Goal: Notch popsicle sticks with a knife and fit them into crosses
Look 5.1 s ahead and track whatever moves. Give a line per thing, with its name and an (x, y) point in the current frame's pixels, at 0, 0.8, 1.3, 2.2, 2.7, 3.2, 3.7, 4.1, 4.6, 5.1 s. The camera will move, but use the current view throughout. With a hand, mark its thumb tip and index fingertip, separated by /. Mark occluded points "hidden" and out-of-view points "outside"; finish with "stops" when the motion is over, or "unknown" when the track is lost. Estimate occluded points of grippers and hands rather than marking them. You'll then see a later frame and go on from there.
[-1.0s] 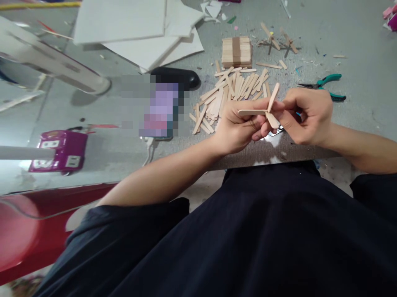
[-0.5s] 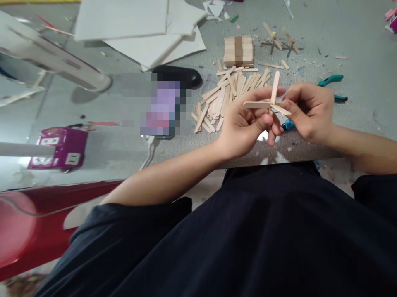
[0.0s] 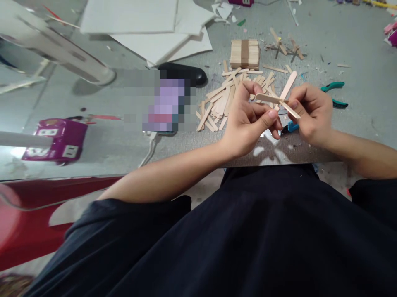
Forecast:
three-stick wooden cross: (280, 101) (279, 97) (276, 103) (274, 102) (275, 100) (275, 98) (276, 98) (273, 99) (271, 109) (272, 102)
left hand: (281, 111)/(265, 102) (282, 100)/(271, 110) (284, 104)/(272, 114) (277, 105)/(271, 112) (279, 103)/(271, 113) (278, 103)/(270, 112) (279, 103)/(270, 112) (280, 102)/(267, 112) (285, 110)/(270, 116) (283, 110)/(271, 115)
right hand: (285, 105)/(289, 115) (288, 98)/(286, 87) (270, 108)/(279, 110) (271, 107)/(278, 104) (283, 92)/(281, 101) (284, 91)/(282, 98) (283, 92)/(283, 97) (286, 95)/(284, 95) (281, 110)/(278, 104) (302, 95)/(289, 97)

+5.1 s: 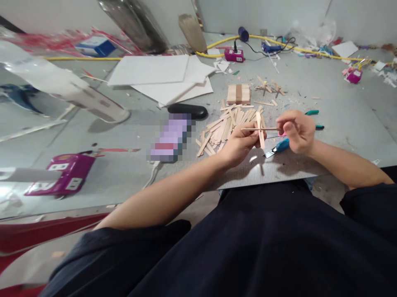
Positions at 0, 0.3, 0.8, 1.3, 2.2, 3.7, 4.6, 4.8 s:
three-stick wooden cross: (261, 130) (257, 121) (253, 118) (260, 125) (256, 134) (257, 133) (258, 136) (263, 144)
three-stick wooden cross: (264, 85) (264, 85) (265, 82) (276, 118) (264, 126) (266, 128) (272, 126) (280, 112)
left hand: (269, 135)/(261, 139) (261, 125)/(257, 134) (255, 121)/(254, 129) (260, 130)/(259, 134) (266, 142)/(256, 145) (263, 131)/(255, 142) (262, 137)/(255, 144) (265, 143)/(259, 152)
right hand: (282, 124)/(274, 124) (268, 85)/(272, 86) (267, 85)/(270, 88) (277, 119)/(280, 121) (272, 135)/(265, 131) (270, 138)/(273, 141) (280, 131)/(284, 137) (291, 120)/(292, 129)

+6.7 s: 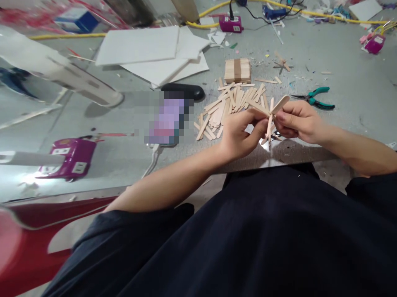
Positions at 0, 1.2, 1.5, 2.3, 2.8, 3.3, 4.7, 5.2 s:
left hand: (269, 121)/(267, 127) (273, 118)/(264, 122) (258, 112)/(257, 119) (266, 120)/(261, 131) (267, 123)/(265, 133) (266, 123)/(264, 133) (270, 125)/(273, 126) (266, 124)/(270, 121)
right hand: (274, 114)/(286, 128) (276, 103)/(285, 113) (270, 128)/(279, 121) (271, 126)/(273, 122) (272, 136)/(273, 126) (276, 132)/(277, 122) (275, 132)/(278, 127) (275, 126)/(277, 126)

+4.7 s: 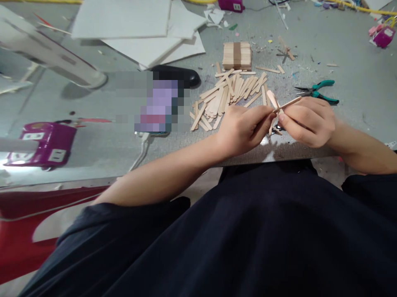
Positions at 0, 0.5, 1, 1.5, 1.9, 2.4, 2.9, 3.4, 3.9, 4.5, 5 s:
three-stick wooden cross: (277, 110) (275, 106) (275, 103) (277, 111) (276, 112) (275, 111) (278, 108) (280, 105) (283, 104) (275, 95) (272, 100)
left hand: (272, 118)/(275, 119) (267, 117)/(272, 113) (275, 112)/(273, 117) (280, 119)/(271, 126) (283, 115)/(267, 125) (282, 115)/(266, 125) (282, 108)/(266, 127) (285, 106)/(269, 125) (284, 104)/(270, 124) (272, 90)/(262, 118) (275, 99)/(265, 116)
right hand: (277, 126)/(279, 120) (278, 119)/(280, 119) (277, 110)/(279, 104) (277, 118)/(274, 119) (276, 120)/(277, 120) (275, 119)/(277, 121) (278, 119)/(284, 118) (277, 114)/(288, 114) (282, 117)/(292, 112) (280, 121)/(288, 120) (284, 120)/(280, 121)

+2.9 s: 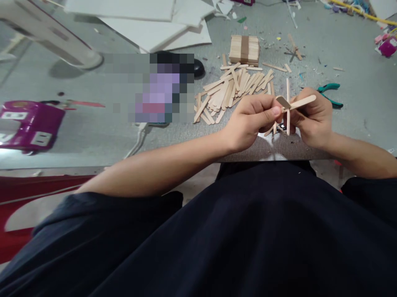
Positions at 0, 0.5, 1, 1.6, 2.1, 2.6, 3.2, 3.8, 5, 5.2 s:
three-stick wooden cross: (288, 106) (290, 103) (292, 103) (286, 93) (283, 97) (280, 100) (286, 83) (284, 86) (274, 94) (281, 84)
left hand: (295, 106)/(273, 125) (299, 105)/(277, 123) (297, 102)/(279, 122) (288, 87)/(271, 115) (289, 97)/(273, 114) (288, 101)/(274, 115) (289, 103)/(279, 114) (268, 90)/(271, 102) (262, 95)/(264, 95) (259, 88)/(261, 83)
right hand: (287, 118)/(291, 118) (287, 112)/(296, 114) (291, 116)/(299, 112) (291, 120)/(297, 119) (292, 119)/(288, 120) (287, 121)/(282, 120) (299, 91)/(294, 100) (300, 84)/(295, 95) (284, 95)/(283, 91) (291, 88)/(289, 83)

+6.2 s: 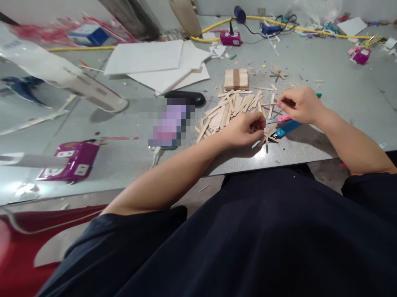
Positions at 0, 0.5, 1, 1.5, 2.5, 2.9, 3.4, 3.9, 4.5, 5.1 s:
three-stick wooden cross: (267, 137) (267, 139) (268, 119) (265, 119) (285, 87) (280, 91) stops
three-stick wooden cross: (272, 104) (271, 104) (271, 104) (271, 104) (271, 104) (271, 104) (268, 99) (263, 114) (265, 117) (265, 118)
left hand: (260, 135)/(261, 131) (263, 145)/(261, 140) (265, 127)/(259, 122) (259, 125)/(258, 122) (259, 121)/(257, 117) (259, 121)/(256, 117) (265, 114)/(261, 124) (259, 118)/(259, 117) (261, 122)/(269, 114) (263, 119)/(266, 121)
right hand: (274, 106)/(280, 108) (272, 133)/(276, 130) (272, 115)/(279, 114) (275, 119)/(274, 120) (284, 85)/(291, 88) (275, 103)/(281, 95) (274, 103)/(280, 103) (271, 117)/(277, 118) (274, 118)/(280, 120) (263, 117)/(274, 118)

